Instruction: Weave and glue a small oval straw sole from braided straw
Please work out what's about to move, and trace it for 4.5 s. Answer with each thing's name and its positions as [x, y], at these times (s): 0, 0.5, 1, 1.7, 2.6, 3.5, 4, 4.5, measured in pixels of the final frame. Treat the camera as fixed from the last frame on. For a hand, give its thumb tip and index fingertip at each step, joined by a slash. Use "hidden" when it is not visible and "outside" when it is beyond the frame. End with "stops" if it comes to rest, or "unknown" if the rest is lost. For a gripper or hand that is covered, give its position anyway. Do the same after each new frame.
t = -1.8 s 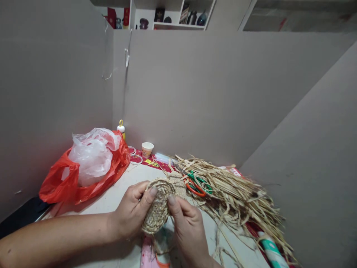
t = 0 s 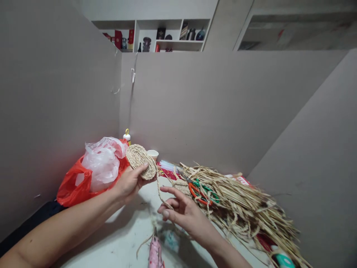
oval braided straw sole with loose braid tail: [141, 162] [142, 160] [150, 174] [153, 187] [160, 192] [170, 214] [170, 211] [170, 218]
left hand: [150, 163]/[153, 162] [149, 163]/[152, 162] [155, 181]/[159, 177] [159, 188]/[160, 188] [167, 197]/[169, 197] [168, 201]/[163, 211] [167, 195]/[166, 206] [168, 201]/[164, 209]
right hand: [162, 210]/[160, 191] [197, 185]/[196, 183] [182, 198]/[186, 184] [193, 200]/[197, 197] [185, 191]/[183, 190] [174, 208]/[170, 203] [174, 208]/[172, 207] [172, 212]/[169, 204]

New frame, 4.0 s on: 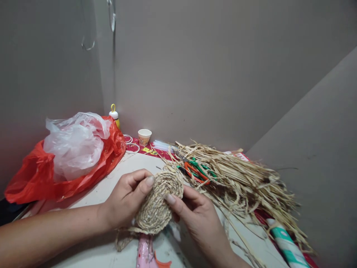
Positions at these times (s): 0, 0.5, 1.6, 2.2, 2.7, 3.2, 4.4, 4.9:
oval braided straw sole with loose braid tail: [160, 203] [160, 210] [163, 219] [161, 206] [157, 216] [161, 221] [161, 221] [161, 230]
left hand: [155, 182]/[154, 195] [157, 190]/[152, 199] [167, 201]/[162, 204] [162, 186]/[154, 188] [157, 182]/[152, 195] [158, 183]/[153, 197] [162, 184]/[158, 187] [164, 199]/[162, 206]
right hand: [165, 198]/[162, 197] [163, 203]/[159, 192] [160, 209]/[160, 200] [170, 191]/[164, 187] [163, 202]/[158, 196] [167, 198]/[162, 192] [163, 202]/[157, 201] [161, 212]/[158, 217]

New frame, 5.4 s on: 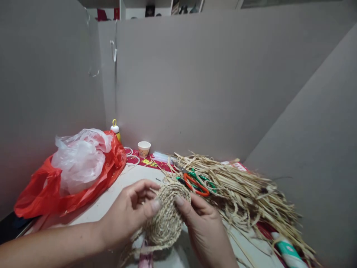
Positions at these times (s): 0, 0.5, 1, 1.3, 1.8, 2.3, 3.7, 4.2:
oval braided straw sole with loose braid tail: [168, 214] [172, 223] [174, 229] [163, 192] [161, 195] [163, 191] [159, 192] [160, 188]
left hand: [159, 199]/[163, 191] [168, 216]/[164, 221] [170, 220]/[170, 226] [158, 189]/[156, 200] [165, 204]/[165, 203] [165, 206]/[168, 198] [168, 210]/[166, 210] [165, 205]/[169, 195]
right hand: [174, 198]/[173, 205] [195, 197]/[174, 185] [192, 202]/[170, 193] [169, 207]/[167, 207] [164, 208]/[168, 222] [166, 208]/[168, 211] [161, 213]/[163, 226] [168, 204]/[169, 212]

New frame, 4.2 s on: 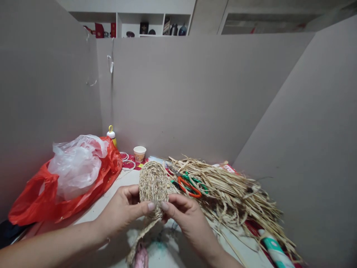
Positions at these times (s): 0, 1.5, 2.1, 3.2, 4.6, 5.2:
oval braided straw sole with loose braid tail: [153, 190] [145, 194] [154, 215] [147, 223] [156, 204] [162, 189]
left hand: [158, 206]/[161, 197] [149, 191]/[154, 187] [156, 203]/[154, 213] [151, 198]/[154, 198] [144, 186]/[155, 190] [157, 202]/[164, 203]
right hand: [160, 205]/[161, 213] [167, 196]/[163, 192] [162, 205]/[159, 205] [160, 210]/[154, 220] [165, 197]/[165, 213] [177, 189]/[166, 191]

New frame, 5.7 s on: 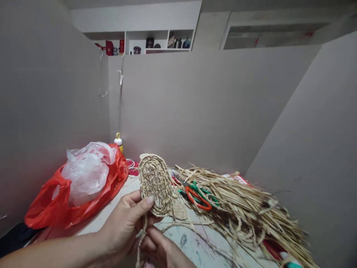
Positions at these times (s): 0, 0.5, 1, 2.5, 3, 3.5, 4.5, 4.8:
oval braided straw sole with loose braid tail: [156, 185] [150, 177] [151, 178] [165, 199] [166, 204] [166, 211] [169, 219] [168, 217]
left hand: [157, 198]/[159, 204] [151, 187]/[156, 193] [152, 185]/[158, 191] [161, 206]/[163, 213] [162, 210]/[161, 218] [163, 215]/[162, 224] [160, 223]/[159, 232] [158, 216]/[155, 224]
right hand: outside/[130, 232] [160, 230]/[158, 233] [169, 226]/[162, 223] [188, 221]/[182, 216] [190, 217]/[187, 217] [190, 219]/[193, 217] [195, 218]/[185, 197] [194, 219]/[188, 207]

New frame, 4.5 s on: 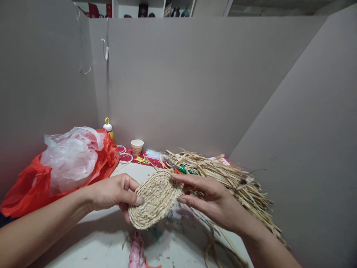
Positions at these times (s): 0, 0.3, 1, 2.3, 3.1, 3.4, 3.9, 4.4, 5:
oval braided straw sole with loose braid tail: [156, 199] [154, 198] [149, 175] [137, 181] [135, 182] [136, 182] [136, 182] [138, 185] [141, 187]
small woven straw slipper with strap: [158, 190] [158, 190] [158, 190] hidden [162, 176] [156, 179] [149, 182] [146, 187] [159, 178]
left hand: [146, 204]/[146, 212] [144, 198]/[142, 205] [151, 192]/[157, 185] [134, 179]/[132, 182] [133, 180]/[131, 182] [134, 182]/[133, 183] [136, 183]/[136, 184] [139, 189]/[139, 190] [139, 188]/[141, 189]
right hand: [181, 196]/[172, 178] [179, 198]/[174, 188] [169, 189]/[171, 180] unknown

